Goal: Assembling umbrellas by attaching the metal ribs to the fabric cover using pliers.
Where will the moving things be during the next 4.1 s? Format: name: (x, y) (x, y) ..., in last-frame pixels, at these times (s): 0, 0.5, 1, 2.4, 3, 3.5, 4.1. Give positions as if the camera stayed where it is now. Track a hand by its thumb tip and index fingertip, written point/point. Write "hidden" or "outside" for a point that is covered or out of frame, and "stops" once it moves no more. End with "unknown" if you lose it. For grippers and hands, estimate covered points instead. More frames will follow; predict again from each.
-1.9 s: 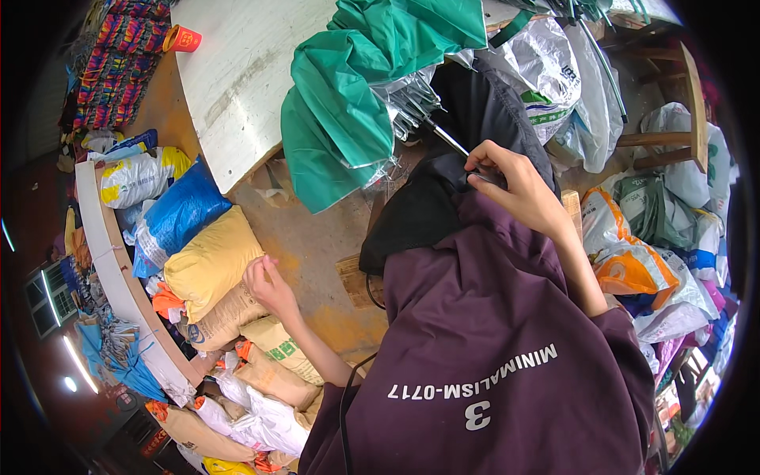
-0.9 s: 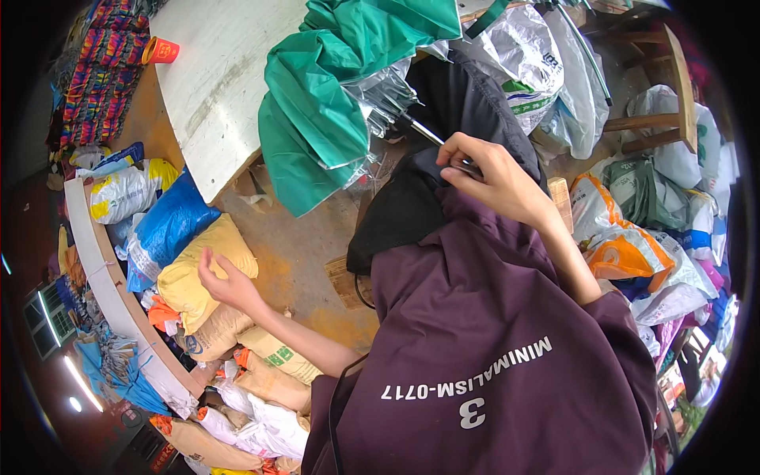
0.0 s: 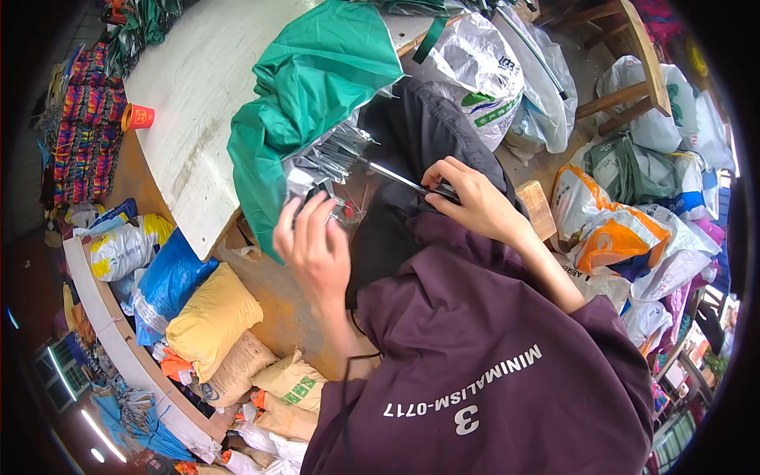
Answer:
green umbrella with silver lining: (315, 119) (313, 128) (307, 136) (313, 132) stops
small blue-handled pliers: (443, 192) (438, 198) (425, 210) (350, 258) (357, 256) (376, 240) (448, 204)
left hand: (329, 219)/(334, 200) (271, 239)/(270, 221) (279, 242)/(271, 230) (298, 237)/(293, 235) (296, 237)/(291, 235) (291, 239)/(287, 234) (307, 225)/(313, 211)
right hand: (435, 198)/(434, 184) (428, 205)/(428, 191) (419, 216)/(416, 202) (320, 250)/(320, 242) (325, 244)/(323, 238) (341, 228)/(339, 218) (436, 211)/(435, 193)

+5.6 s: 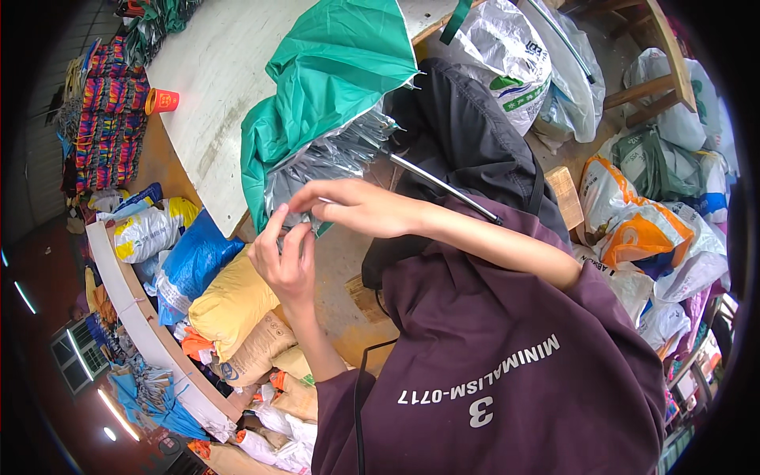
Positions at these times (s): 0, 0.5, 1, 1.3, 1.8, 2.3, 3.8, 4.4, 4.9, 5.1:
small blue-handled pliers: hidden (385, 217) (382, 221) (334, 257) (354, 238) (350, 224) (353, 225) (355, 225) (358, 219) (358, 239)
left hand: (302, 229)/(300, 229) (299, 234)/(296, 239) (294, 242)/(290, 238) (287, 243)/(281, 238) (305, 244)/(302, 243) (321, 237)/(314, 236) (323, 238)/(316, 235) unknown
right hand: (316, 219)/(291, 211) (367, 221)/(341, 198) (367, 231)/(345, 199) (327, 267)/(305, 241) (345, 248)/(337, 241) (336, 232)/(321, 218) (340, 236)/(337, 222) (338, 237)/(342, 228) (340, 235)/(340, 225) (342, 252)/(335, 227)

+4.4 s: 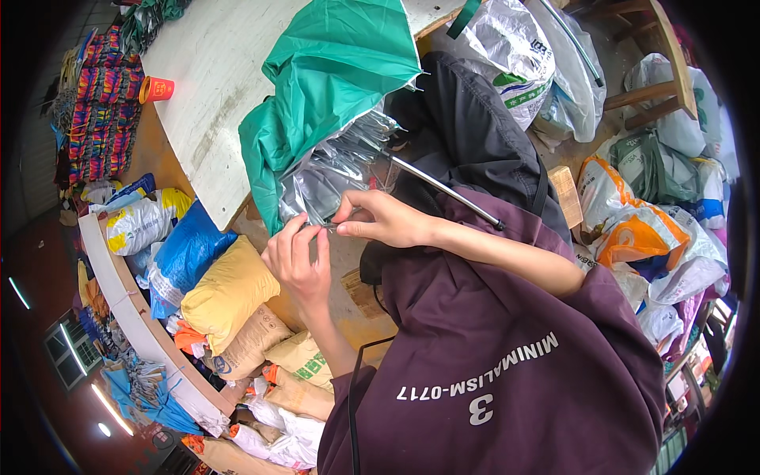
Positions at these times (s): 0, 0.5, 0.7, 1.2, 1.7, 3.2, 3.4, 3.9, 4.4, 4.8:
small blue-handled pliers: (355, 218) (359, 213) (359, 234) (375, 217) (374, 214) (375, 208) (375, 207) (381, 205) (375, 206) (392, 197)
right hand: (337, 231)/(341, 221) (340, 229)/(339, 219) (342, 247)/(335, 221) (370, 228)/(365, 208) (368, 226)/(356, 210) (359, 217)/(361, 212) (357, 216)/(360, 212) (357, 217)/(362, 214) (356, 216)/(361, 212) (375, 208)/(377, 193)

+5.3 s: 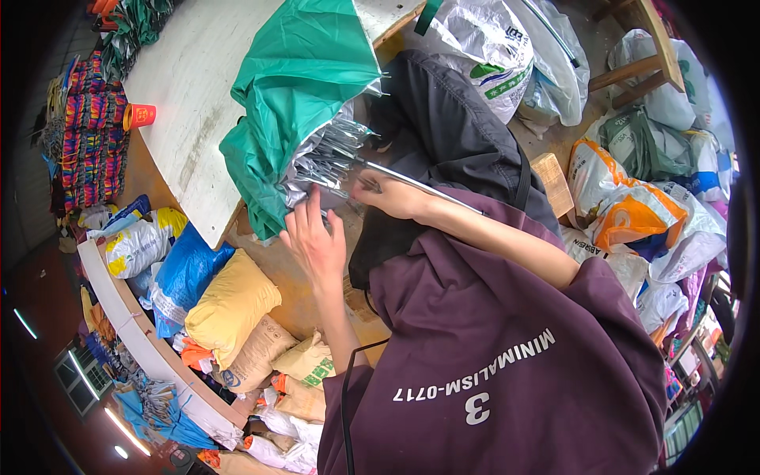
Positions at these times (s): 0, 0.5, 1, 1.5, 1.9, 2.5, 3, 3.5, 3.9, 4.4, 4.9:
small blue-handled pliers: (369, 184) (370, 180) (371, 179) (372, 178) (371, 178) (369, 183) (359, 209) stops
left hand: (326, 216)/(318, 199) (332, 207)/(324, 187) (339, 209)/(334, 192) (347, 204)/(338, 191) (351, 196)/(344, 193) (342, 199)/(338, 199) (335, 205)/(333, 205) (338, 205)/(334, 203) (337, 202)/(334, 201) (337, 204)/(335, 204) (333, 208)/(331, 207)
right hand: (352, 199)/(354, 191) (352, 185)/(355, 187) (352, 190)/(353, 188) (353, 186)/(351, 180) (353, 188)/(349, 179) (353, 192)/(354, 190) (368, 220)/(365, 195) stops

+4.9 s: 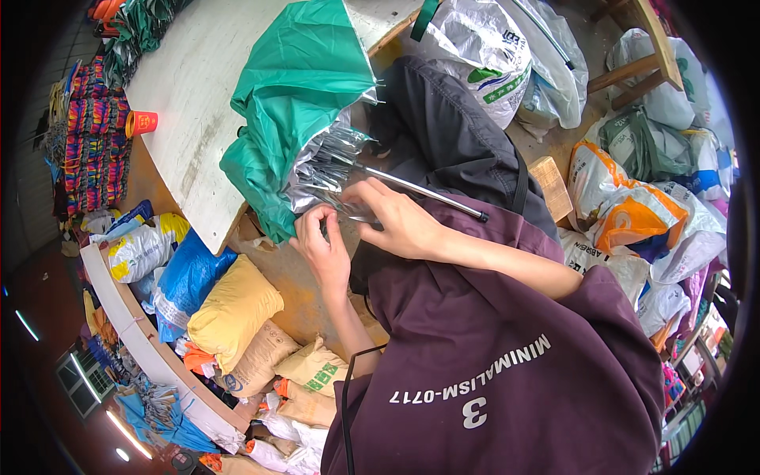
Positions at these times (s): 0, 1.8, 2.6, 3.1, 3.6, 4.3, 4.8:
right hand: (362, 226)/(350, 198) (357, 219)/(360, 204) (363, 221)/(360, 200) (360, 225)/(357, 208) (355, 211)/(356, 197) stops

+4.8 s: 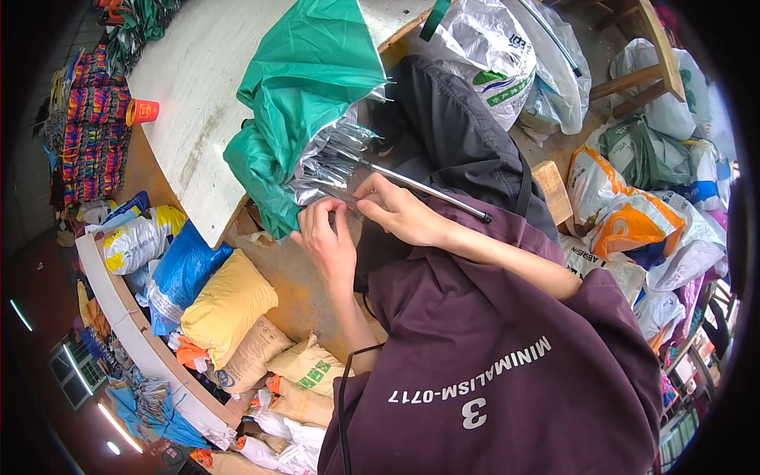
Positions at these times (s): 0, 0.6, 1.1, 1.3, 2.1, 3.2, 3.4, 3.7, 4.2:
green umbrella with silver lining: (309, 116) (308, 117) (308, 116) (308, 115) (308, 126) (307, 135) (299, 125) (309, 111) (303, 120)
small blue-handled pliers: (368, 201) hidden hidden hidden (386, 177) (390, 179) (394, 183) (346, 169) (456, 197)
left hand: (343, 206)/(339, 205) (340, 208)/(336, 209) (343, 207)/(338, 209) (344, 208)/(338, 207) (328, 241)/(323, 237) (309, 256)/(307, 251) (305, 257)/(303, 255) (293, 234)/(296, 233) (114, 250)/(121, 222)
right hand: (359, 205)/(364, 198) (370, 216)/(364, 204) (362, 216)/(358, 207) (360, 215)/(358, 206) (379, 187)/(383, 163) (377, 188)/(381, 167) (383, 200)/(380, 173) (348, 214)/(349, 177) (444, 208)/(447, 194)

